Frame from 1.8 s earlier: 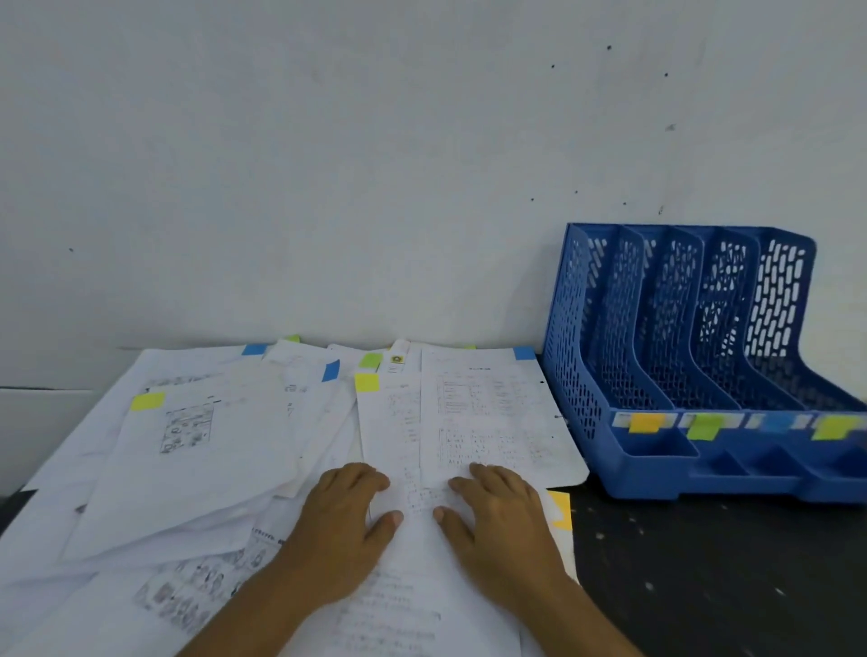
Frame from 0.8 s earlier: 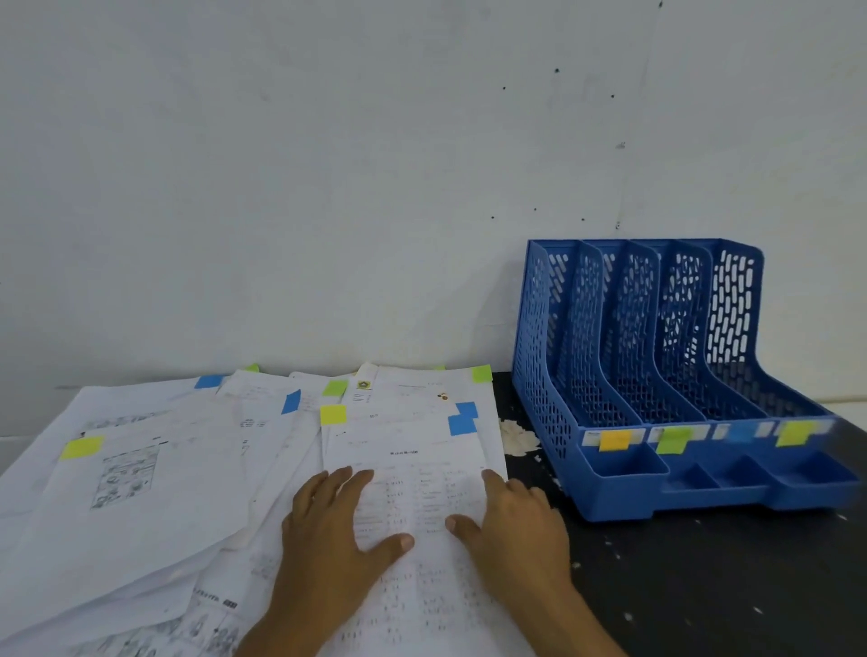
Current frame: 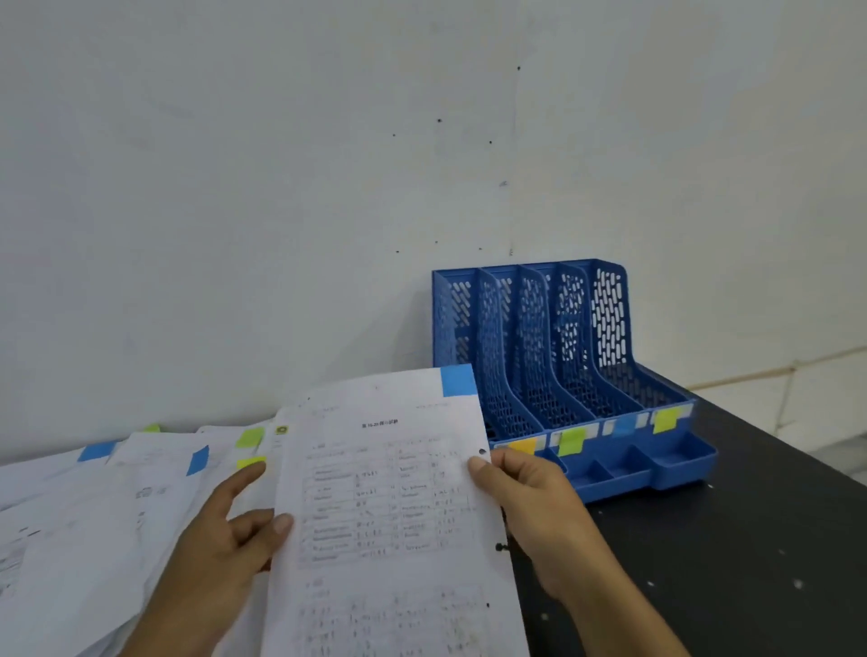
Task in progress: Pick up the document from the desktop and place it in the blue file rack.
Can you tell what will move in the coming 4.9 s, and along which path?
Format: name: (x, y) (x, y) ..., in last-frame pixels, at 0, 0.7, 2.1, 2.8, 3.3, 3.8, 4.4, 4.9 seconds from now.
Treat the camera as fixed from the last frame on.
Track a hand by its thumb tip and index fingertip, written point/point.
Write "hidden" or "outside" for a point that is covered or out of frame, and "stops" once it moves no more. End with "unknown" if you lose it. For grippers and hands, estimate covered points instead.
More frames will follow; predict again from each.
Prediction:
blue-tabbed sheet with text columns: (390, 522) (691, 288) (567, 299) (580, 330) stops
yellow-tabbed text sheet with torn edge: (253, 494) (253, 494) (253, 494) (253, 494) (253, 494) (253, 494) (307, 569) (352, 532)
left hand: (290, 520)/(273, 467) (524, 488)/(515, 439) (506, 491)/(491, 484) (495, 491)/(487, 449) (325, 538)/(322, 517) (301, 564)/(246, 522) (236, 547)/(207, 494) (254, 496)/(218, 443)
right hand: (472, 463)/(459, 479) (775, 264)/(757, 297) (609, 277)/(607, 284) (621, 341)/(624, 357) (535, 356)/(559, 333) (350, 549)/(372, 500) (339, 594)/(366, 503) (437, 464)/(434, 485)

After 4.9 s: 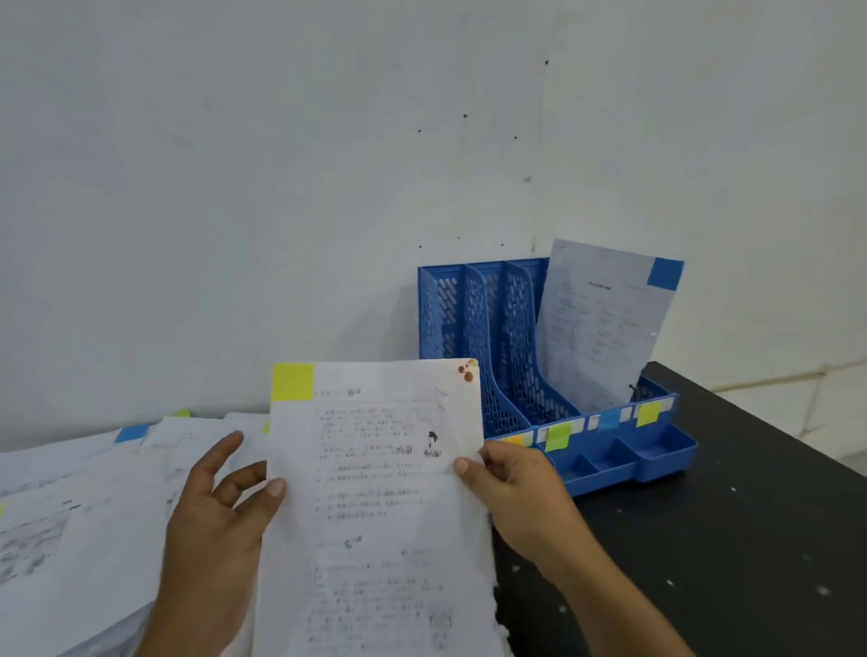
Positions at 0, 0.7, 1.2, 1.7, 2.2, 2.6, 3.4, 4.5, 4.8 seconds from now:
yellow-tabbed text sheet with torn edge: (379, 517) (815, 413) (760, 280) (663, 246) (674, 330) (663, 349) (653, 369) stops
blue-tabbed sheet with cartoons: (363, 496) (363, 496) (363, 496) (363, 496) (363, 496) (363, 496) (363, 496) (394, 516) (512, 411)
left hand: (282, 480)/(249, 429) (513, 465)/(504, 435) (525, 460)/(507, 429) (524, 462)/(511, 432) (549, 465)/(512, 428) (530, 457)/(510, 414) (323, 542)/(282, 510) (300, 519)/(278, 465) (366, 507)/(359, 465)
right hand: (458, 456)/(454, 476) outside (856, 259)/(833, 292) (698, 267)/(685, 291) (679, 328)/(673, 359) (677, 331)/(687, 338) (370, 538)/(390, 501) (480, 451)/(474, 454) (608, 373)/(600, 380)

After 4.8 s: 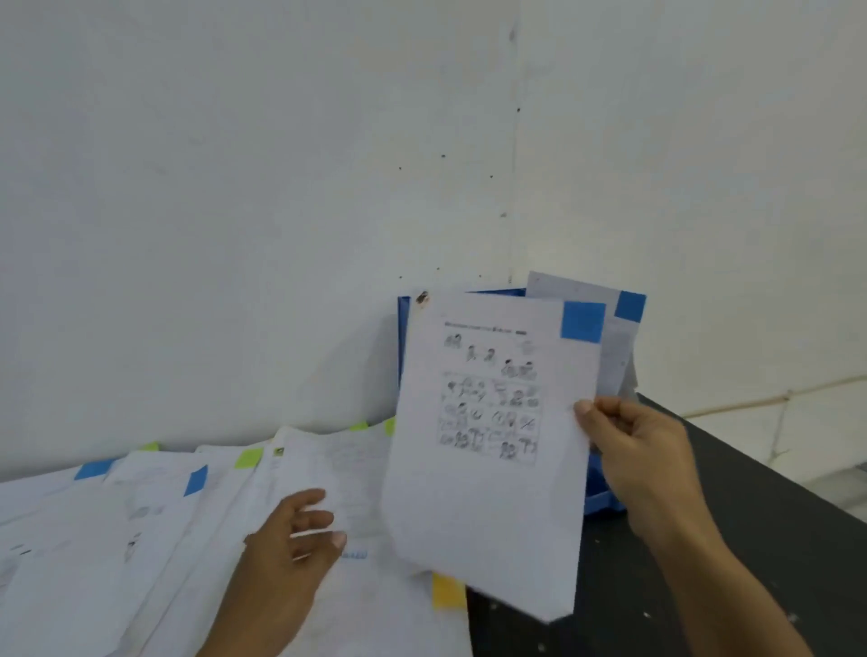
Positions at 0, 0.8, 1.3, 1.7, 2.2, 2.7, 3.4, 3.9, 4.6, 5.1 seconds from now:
blue-tabbed sheet with cartoons: (490, 440) (597, 294) (568, 337) (571, 355) stops
green-tabbed sheet stamped REJECTED: (345, 494) (345, 494) (345, 494) (345, 494) (345, 494) (329, 532) (321, 530) (418, 479) (554, 317) (522, 347)
left hand: (343, 542)/(336, 498) (401, 591)/(394, 580) (394, 567)/(391, 565) (400, 565)/(398, 568) (351, 528)/(343, 502) (303, 555)/(259, 529) (234, 567)/(240, 533) (279, 571)/(277, 534) (337, 588)/(337, 592) (338, 610)/(359, 546)
right hand: (582, 402)/(574, 410) (663, 290)/(651, 296) (613, 346)/(607, 355) (614, 357)/(615, 372) (435, 453)/(429, 452) (323, 620)/(346, 596) (387, 500)/(425, 457) (487, 422)/(478, 439) (618, 296)/(605, 330) (557, 352)/(555, 366)

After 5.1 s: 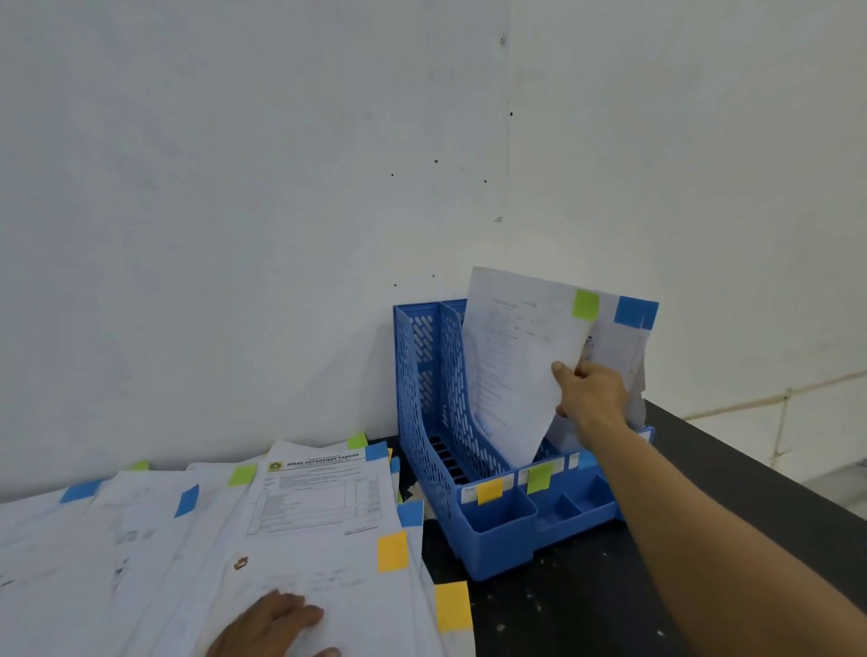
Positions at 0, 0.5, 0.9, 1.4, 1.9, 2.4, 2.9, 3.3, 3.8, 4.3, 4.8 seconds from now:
green-tabbed sheet stamped REJECTED: (522, 359) (522, 373) (470, 421) stops
orange-tabbed text sheet: (325, 596) (325, 596) (325, 596) (325, 596) outside (346, 534) (516, 327) (489, 333) (459, 358) (471, 378) (475, 384)
left hand: (334, 644)/(356, 572) (344, 627)/outside (307, 608)/(289, 570) (275, 636)/(225, 578) (184, 605)/(186, 581) (220, 598)/(210, 570) (254, 625)/(246, 595) (281, 635)/(280, 613) (287, 635)/(276, 589) (286, 645)/(281, 602) (285, 647)/(282, 592)
right hand: (556, 360)/(554, 376) (559, 369)/(569, 376) (537, 380)/(581, 352) (335, 649)/(390, 570) (372, 569)/(401, 528) (441, 458)/(438, 470) (585, 311)/(578, 329) (542, 324)/(538, 348) (510, 342)/(506, 377) (523, 363)/(525, 397) (516, 378)/(523, 396)

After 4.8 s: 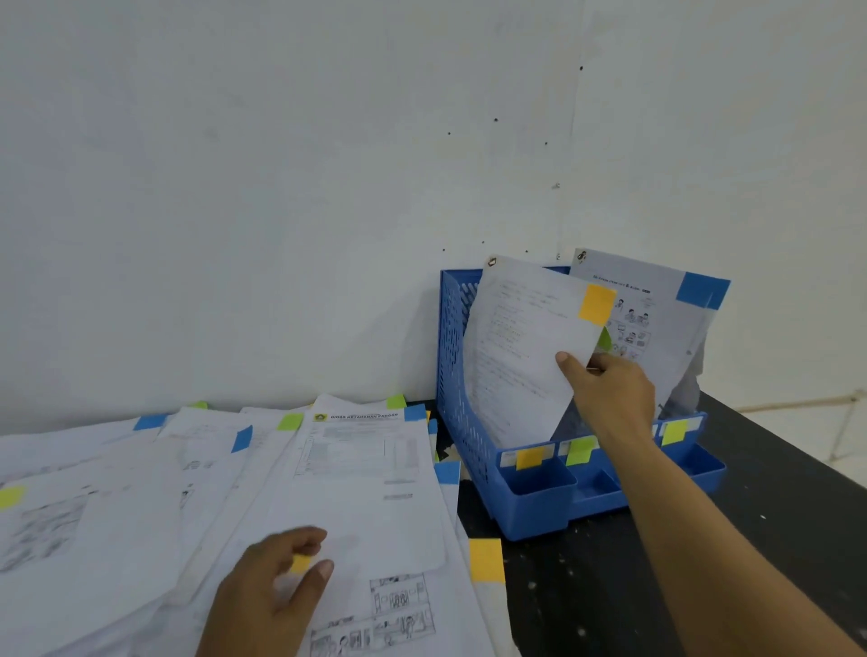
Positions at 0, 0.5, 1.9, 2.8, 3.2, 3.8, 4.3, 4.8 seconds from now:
orange-tabbed text sheet: (528, 350) (490, 382) stops
blue-tabbed letterhead document: (363, 485) (363, 485) (354, 463) (688, 276) (815, 180) (619, 311) (608, 339) (620, 339)
left hand: (331, 576)/(331, 527) (323, 572)/(288, 541) (284, 523)/(266, 490) (423, 525)/(418, 485) (536, 520)/(508, 444) (498, 489)/(482, 442) (500, 488)/(485, 444) (410, 506)/(406, 475)
right hand: (565, 349)/(570, 369) (457, 465)/(458, 456) (467, 491)/(458, 487) (816, 277)/(792, 311) outside (684, 290)/(668, 314) (651, 346)/(650, 382) (641, 343)/(657, 345)

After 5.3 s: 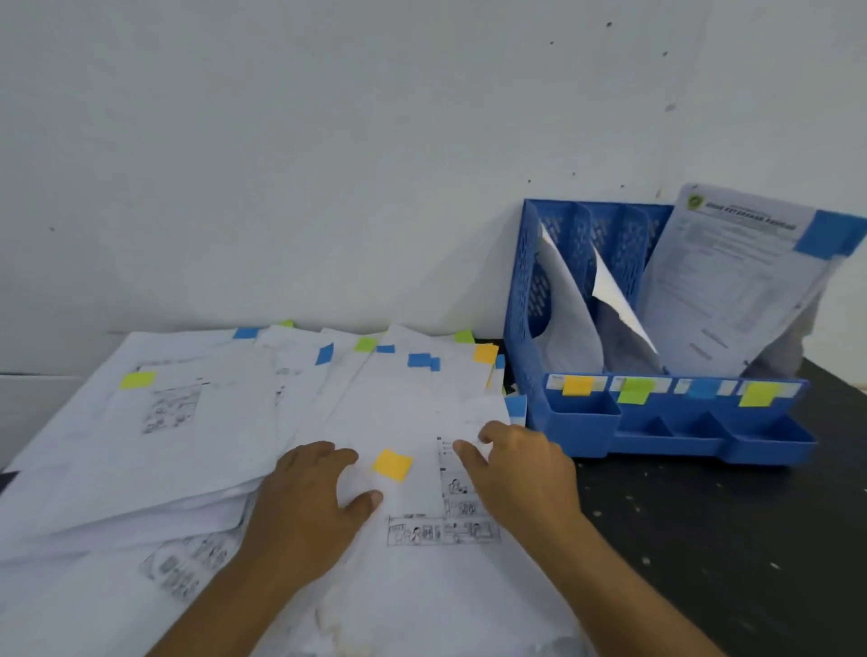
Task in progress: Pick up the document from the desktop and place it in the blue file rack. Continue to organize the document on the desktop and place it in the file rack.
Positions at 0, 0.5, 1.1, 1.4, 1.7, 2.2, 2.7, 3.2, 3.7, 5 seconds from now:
blue-tabbed letterhead document: (732, 284) (732, 284) (732, 284) (732, 284) (732, 284) (732, 284) (732, 284) (732, 284) (732, 284) (706, 245)
yellow-tabbed sheet with comic panel: (169, 436) (169, 436) (152, 445) (260, 459) (361, 458) (461, 423) (615, 451) outside outside (797, 269)
left hand: (378, 489)/(354, 457) (408, 511)/(370, 461) (244, 457)/(253, 446) (352, 454)/(366, 433) (461, 531)/(448, 484) (367, 408)/(365, 400) (477, 415)/(486, 407) (539, 429)/(546, 418) (737, 382)/(750, 363) (767, 299)/(758, 262)
right hand: (458, 430)/(480, 433) (446, 465)/(474, 428) (442, 465)/(459, 435) (437, 435)/(431, 453) (451, 454)/(436, 453) (545, 448)/(522, 430) (695, 426)/(673, 432) outside outside (785, 305)/(782, 339)

